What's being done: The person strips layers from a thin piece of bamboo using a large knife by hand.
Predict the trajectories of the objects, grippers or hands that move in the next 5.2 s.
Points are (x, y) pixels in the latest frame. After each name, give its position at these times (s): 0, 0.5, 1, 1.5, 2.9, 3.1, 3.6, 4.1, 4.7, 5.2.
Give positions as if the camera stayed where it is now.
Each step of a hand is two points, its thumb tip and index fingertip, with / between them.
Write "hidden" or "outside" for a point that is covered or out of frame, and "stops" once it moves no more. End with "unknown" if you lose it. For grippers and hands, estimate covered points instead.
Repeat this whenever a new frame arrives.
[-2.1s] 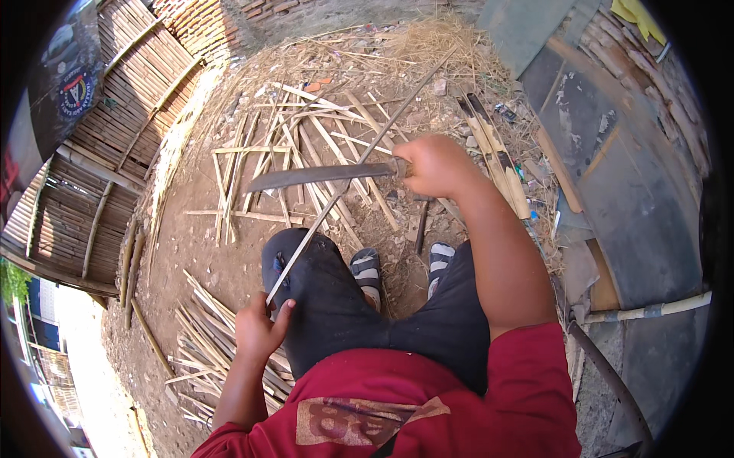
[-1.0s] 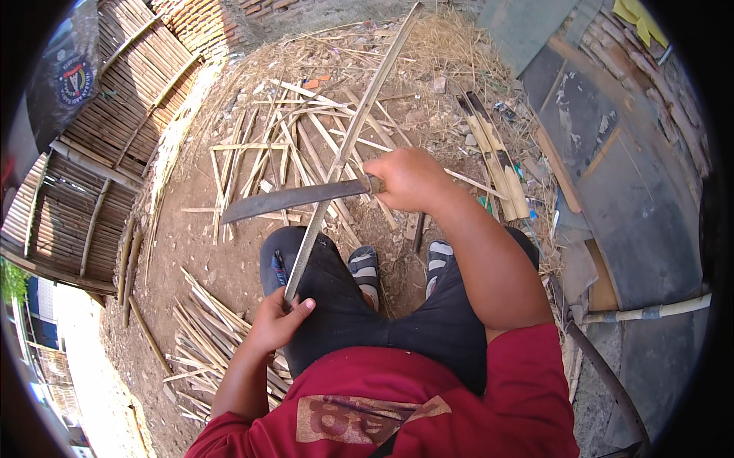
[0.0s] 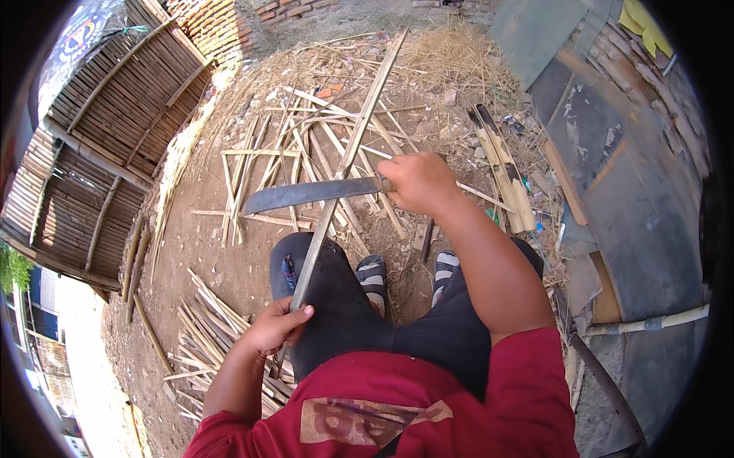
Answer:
large knife with wooden handle: (333, 189) (332, 187) (335, 186) (375, 126) (320, 197) (369, 141) (366, 131) (396, 136) (389, 148) (419, 148)
long thin bamboo strip: (342, 174) (347, 170) (340, 165) (347, 181) (339, 141) (358, 145) (335, 124) (372, 170) (353, 166) (331, 145)
left hand: (311, 306)/(302, 315) (310, 305)/(295, 316) (309, 295)/(286, 303) (298, 302)/(278, 308) (327, 274)/(308, 281) (337, 267)/(316, 273) (314, 227)/(304, 236) (251, 174)/(271, 165) (219, 127)/(260, 121) (245, 84)/(271, 102)
right hand: (396, 190)/(393, 177) (402, 184)/(398, 168) (406, 186)/(401, 171) (421, 162)/(420, 148) (385, 203)/(383, 190) (411, 169)/(413, 160) (394, 169)/(398, 154) (369, 159)/(369, 158) (367, 163)/(368, 173) (410, 175)/(427, 171)

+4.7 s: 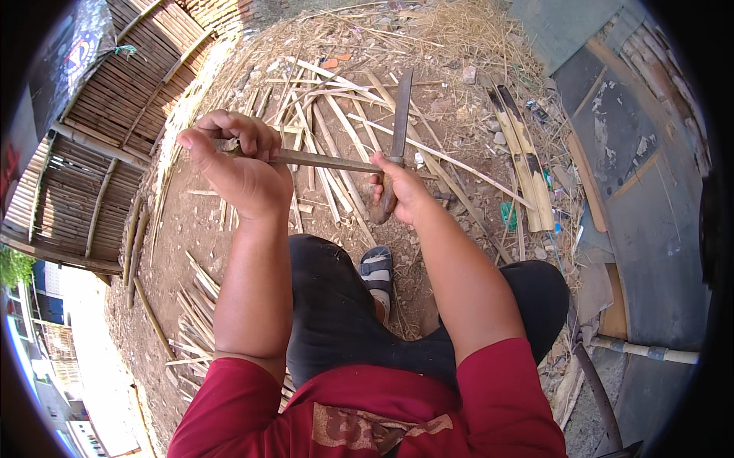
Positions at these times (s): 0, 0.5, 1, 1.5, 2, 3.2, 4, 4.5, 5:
large knife with wooden handle: (399, 137) (435, 139) (378, 157) (388, 186) (404, 195) (417, 82) (584, 93) (525, 123) (441, 197)
long thin bamboo strip: (356, 166) (327, 143) (316, 120) (309, 122) (314, 124) (384, 120) (481, 97) (363, 108) (257, 143)
left hand: (174, 138)/(230, 121) (212, 71)/(247, 90) (211, 47)/(246, 67) (218, 55)/(243, 71) (214, 56)/(241, 68) outside/(417, 25) (425, 256)/(410, 244) (224, 117)/(251, 94) (176, 126)/(214, 113)
right hand: (373, 155)/(373, 166) (423, 171)/(442, 164) (383, 186)/(398, 179) (392, 210)/(406, 205) (397, 209)/(411, 207) (389, 137)/(400, 122) (510, 83)/(527, 92) (490, 106)/(489, 113) (417, 210)/(423, 218)

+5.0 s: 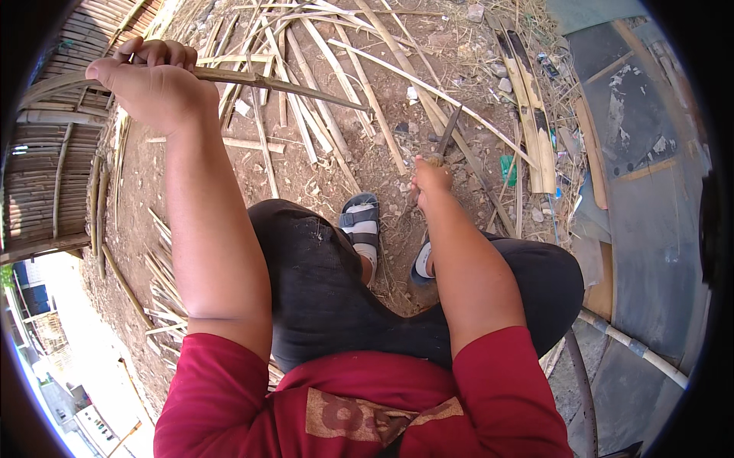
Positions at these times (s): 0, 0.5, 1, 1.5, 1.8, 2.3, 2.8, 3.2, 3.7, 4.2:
large knife with wooden handle: (444, 143) (367, 83) (351, 116) (355, 120) (353, 158) (361, 163) (359, 161) (362, 118) (356, 110) (354, 110)
long thin bamboo strip: (212, 74) (238, 84) (230, 89) (232, 88) (227, 92) (222, 94) (223, 97) (216, 90) (230, 82) (234, 72)
left hand: (92, 76)/(148, 43) (154, 38)/(196, 47) (154, 45)/(181, 56) (152, 49)/(178, 58) (163, 64)/(163, 70) (153, 70)/(163, 78) (153, 70)/(158, 82) (142, 74)/(145, 83) (160, 55)/(171, 58) (163, 36)/(181, 47)
right hand: (415, 155)/(420, 163) (356, 118)/(369, 116) (351, 151)/(363, 140) (351, 158)/(363, 145) (360, 180)/(369, 169) (367, 191)/(375, 182) (362, 181)/(374, 173) (355, 149)/(371, 141) (348, 136)/(364, 128) (346, 142)/(362, 135)

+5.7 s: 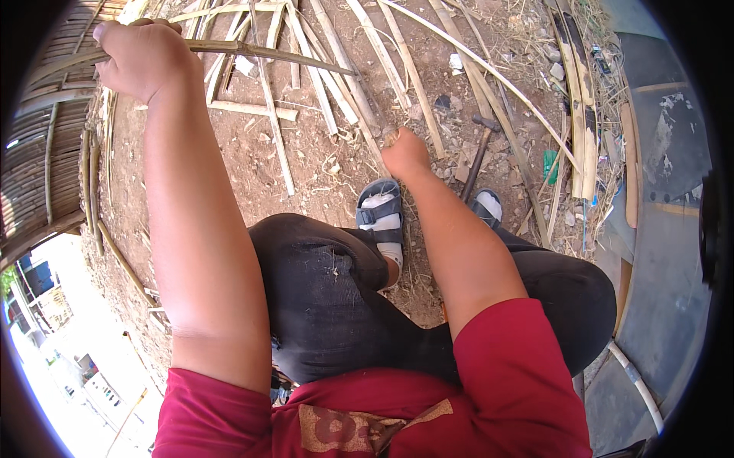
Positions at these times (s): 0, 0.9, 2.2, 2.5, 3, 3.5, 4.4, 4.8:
large knife with wooden handle: (382, 118) (382, 108) (386, 109) (371, 133) (389, 111) (392, 87) (386, 88) (407, 92)
long thin bamboo strip: (210, 46) (209, 52) (205, 56) (199, 59) (213, 27) (212, 33) (223, 28) (197, 38)
left hand: (110, 31)/(120, 46) (112, 37)/(127, 49) (106, 44)/(134, 40) (81, 73)/(127, 53) (65, 68)/(136, 21) (78, 27)/(123, 19) (83, 27)/(145, 14) unknown
right hand: (387, 152)/(395, 142) (386, 143)/(390, 132) (377, 148)/(392, 137) (373, 164)/(383, 157) (383, 148)/(392, 146) (380, 128)/(393, 118) (377, 133)/(392, 121) (393, 129)/(402, 122)

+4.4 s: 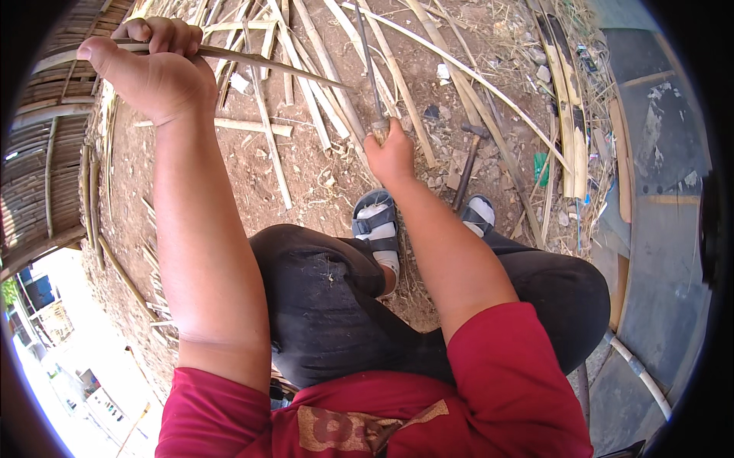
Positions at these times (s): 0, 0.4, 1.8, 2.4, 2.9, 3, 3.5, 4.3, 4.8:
large knife with wooden handle: (376, 101) (397, 103) hidden (606, 98) (505, 155) (440, 232) (430, 209) (616, 64) (627, 63)
long thin bamboo strip: (218, 53) (195, 63) (570, 156) (419, 135) (398, 140) (397, 144) (385, 144) (392, 157) (392, 145)
left hand: (87, 50)/(145, 39) (71, 60)/(106, 70) (287, 338)/(237, 318) (281, 336)/(270, 337) (281, 335)/(269, 335) (280, 335)/(268, 334) (279, 337)/(269, 335) (273, 335)/(260, 337) (273, 332)/(261, 334)
right hand: (369, 145)/(383, 132) (384, 140)/(393, 133) (631, 159)/(630, 139) (629, 223)/(660, 191) (588, 205)/(596, 198) (573, 207)/(578, 205) (570, 183)/(573, 167) (613, 147)/(625, 138) (613, 144)/(623, 134)

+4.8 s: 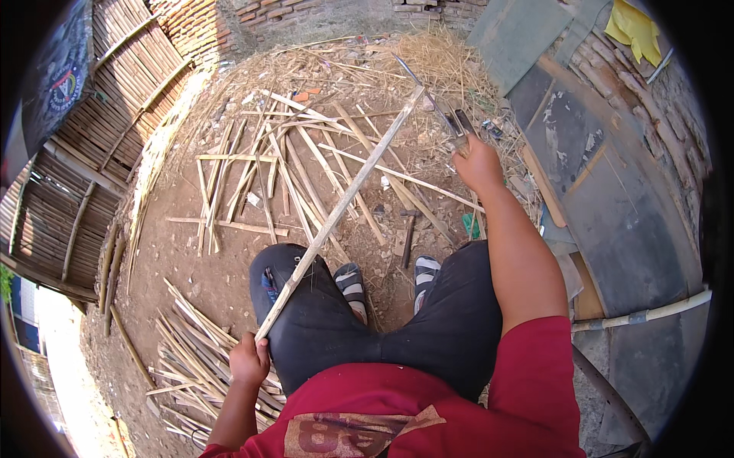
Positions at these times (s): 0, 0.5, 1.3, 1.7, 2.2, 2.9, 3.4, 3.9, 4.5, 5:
large knife with wooden handle: (439, 110) (442, 112) (328, 226) (330, 230) (340, 215) (363, 166) (368, 175) (388, 139) (343, 221) (371, 169)
long thin bamboo strip: (337, 212) (329, 203) (350, 201) (326, 214) (325, 229) (329, 224) (334, 227) (335, 222) (339, 217) (344, 218)
left hand: (265, 339)/(255, 346) (269, 337)/(262, 349) (287, 296)/(275, 313) (278, 319)/(271, 335) (274, 332)/(264, 343) (272, 338)/(263, 346) (270, 338)/(260, 348) stops
right hand: (455, 158)/(462, 150) (453, 154)/(465, 146) (399, 206)/(396, 192) (396, 215)/(393, 203) (394, 218)/(390, 206) (411, 191)/(411, 180) (416, 190)/(413, 179) (429, 176)/(429, 159) (416, 200)/(408, 184) (434, 184)/(433, 170)

